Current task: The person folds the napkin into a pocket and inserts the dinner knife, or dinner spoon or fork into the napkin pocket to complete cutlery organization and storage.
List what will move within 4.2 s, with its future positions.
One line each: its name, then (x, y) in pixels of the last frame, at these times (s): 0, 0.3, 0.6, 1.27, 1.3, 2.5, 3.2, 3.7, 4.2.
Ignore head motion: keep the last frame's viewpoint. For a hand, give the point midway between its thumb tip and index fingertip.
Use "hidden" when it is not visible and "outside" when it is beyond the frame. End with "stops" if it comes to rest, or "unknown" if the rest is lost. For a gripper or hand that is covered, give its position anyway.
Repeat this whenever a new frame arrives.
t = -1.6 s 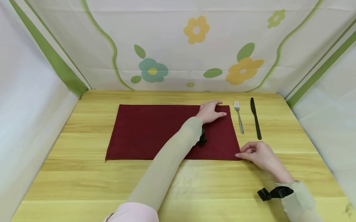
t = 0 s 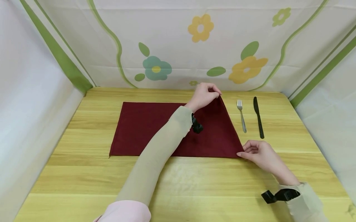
dark red cloth napkin: (167, 123) (184, 137) (183, 135) (175, 137) (175, 137) (169, 132) (169, 126) (164, 123) (155, 120)
left hand: (220, 94) (217, 92) (208, 89) (191, 91) (190, 91) (180, 110) (168, 94) (157, 91) (142, 85)
right hand: (242, 155) (242, 153) (236, 149) (215, 148) (214, 149) (190, 149) (178, 152) (159, 154) (140, 151)

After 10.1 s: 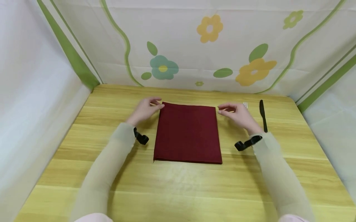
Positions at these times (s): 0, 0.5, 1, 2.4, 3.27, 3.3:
right hand: (219, 110) (213, 107) (213, 108) (215, 106) (223, 144) (224, 146)

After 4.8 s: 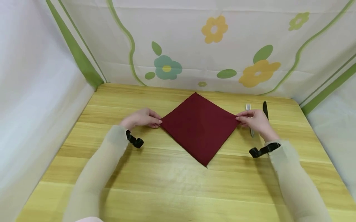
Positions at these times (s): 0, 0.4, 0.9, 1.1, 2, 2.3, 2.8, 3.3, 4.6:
left hand: (161, 122) (165, 134) (168, 143) (168, 145) (190, 125) (205, 133) (225, 144) (231, 149) (214, 125)
right hand: (238, 117) (231, 103) (226, 98) (225, 97) (238, 102) (241, 119) (239, 144) (235, 150) (232, 146)

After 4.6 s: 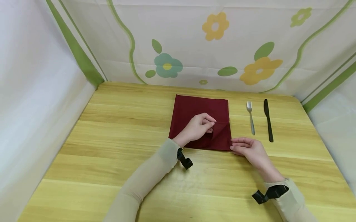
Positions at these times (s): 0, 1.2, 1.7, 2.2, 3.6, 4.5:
dark red cloth napkin: (201, 117) (201, 123) stops
left hand: (215, 123) (178, 94) (178, 93) (174, 92) (169, 144) (168, 145)
right hand: (233, 144) (235, 146) (235, 146) (239, 140) (227, 99) (227, 102)

